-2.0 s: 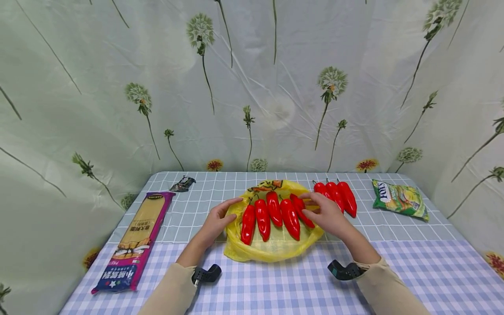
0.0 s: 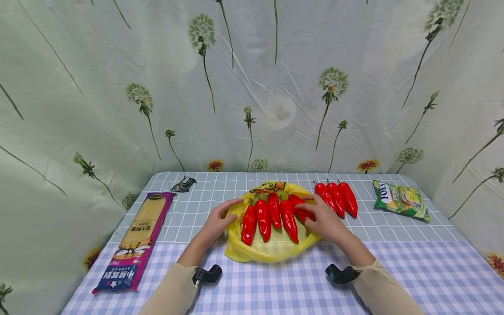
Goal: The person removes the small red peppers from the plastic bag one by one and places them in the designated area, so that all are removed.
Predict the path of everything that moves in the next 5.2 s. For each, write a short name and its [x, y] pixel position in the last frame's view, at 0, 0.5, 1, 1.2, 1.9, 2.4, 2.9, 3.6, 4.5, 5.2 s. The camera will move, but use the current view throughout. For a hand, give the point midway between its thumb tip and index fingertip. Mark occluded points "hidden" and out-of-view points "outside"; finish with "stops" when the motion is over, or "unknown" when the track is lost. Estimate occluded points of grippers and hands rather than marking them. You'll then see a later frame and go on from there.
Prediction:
red pepper: [301, 209] [303, 202] [298, 198] [299, 196] [313, 182] [329, 175] [341, 175] [361, 179] [360, 192] [359, 195]
right hand: [299, 217] [301, 207] [304, 203] [306, 200] [324, 187] [338, 180] [351, 180] [366, 185] [363, 197] [362, 200]

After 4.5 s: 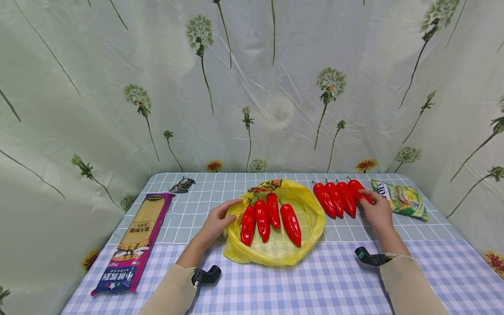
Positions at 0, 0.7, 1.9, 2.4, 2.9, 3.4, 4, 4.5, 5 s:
right hand: [362, 196] [360, 199] [356, 190] [343, 186] [327, 188] [312, 194] [298, 204] [290, 212] [286, 216]

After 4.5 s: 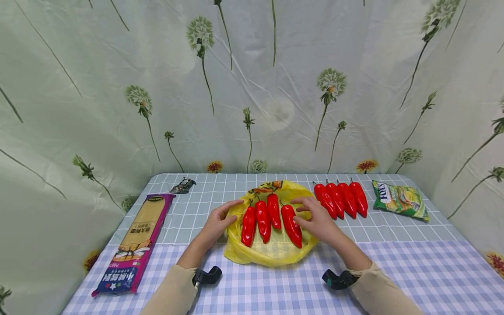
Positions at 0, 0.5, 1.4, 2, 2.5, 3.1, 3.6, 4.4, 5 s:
red pepper: [291, 225] [291, 225] [290, 227] [292, 228] [293, 227] [295, 224] [293, 219] [307, 213] [323, 217]
right hand: [291, 212] [287, 217] [283, 225] [285, 225] [287, 224] [288, 216] [287, 211] [302, 203] [319, 204]

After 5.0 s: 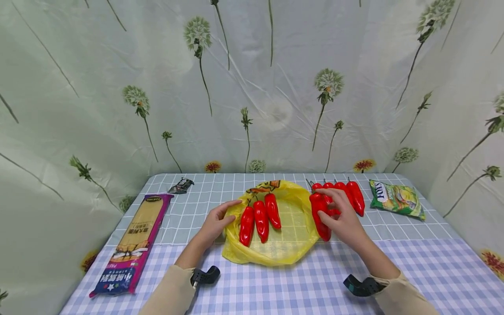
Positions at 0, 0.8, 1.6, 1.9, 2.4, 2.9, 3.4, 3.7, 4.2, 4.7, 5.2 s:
red pepper: [320, 216] [334, 223] [341, 235] [341, 238] [341, 238] stops
right hand: [316, 204] [333, 208] [334, 221] [334, 223] [335, 224] [333, 224] [333, 225] [333, 225] [338, 217] [324, 208] [305, 204]

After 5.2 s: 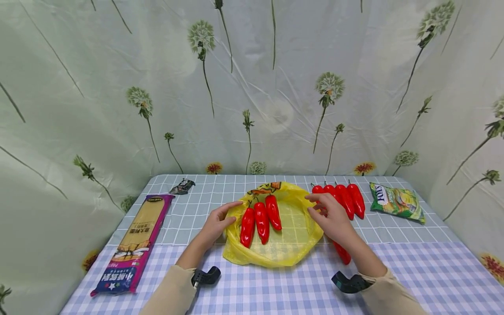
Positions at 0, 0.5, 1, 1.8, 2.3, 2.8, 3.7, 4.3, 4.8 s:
red pepper: [273, 213] [273, 213] [273, 213] [273, 213] [275, 213] [278, 216] [281, 224] [284, 227] [285, 227]
right hand: [306, 206] [286, 208] [276, 207] [268, 207] [267, 211] [270, 212] [272, 218] [274, 220] [277, 217]

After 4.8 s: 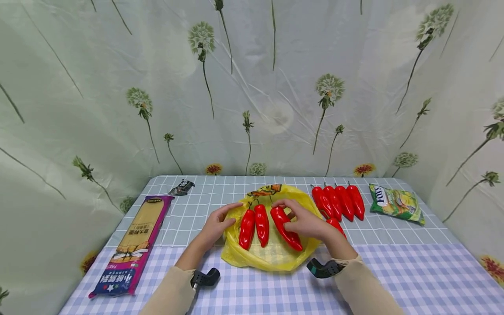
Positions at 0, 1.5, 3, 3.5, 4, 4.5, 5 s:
red pepper: [285, 228] [323, 215] [346, 221] [350, 226] [353, 231] stops
right hand: [276, 219] [318, 205] [338, 209] [341, 214] [343, 219] [344, 223] [344, 224]

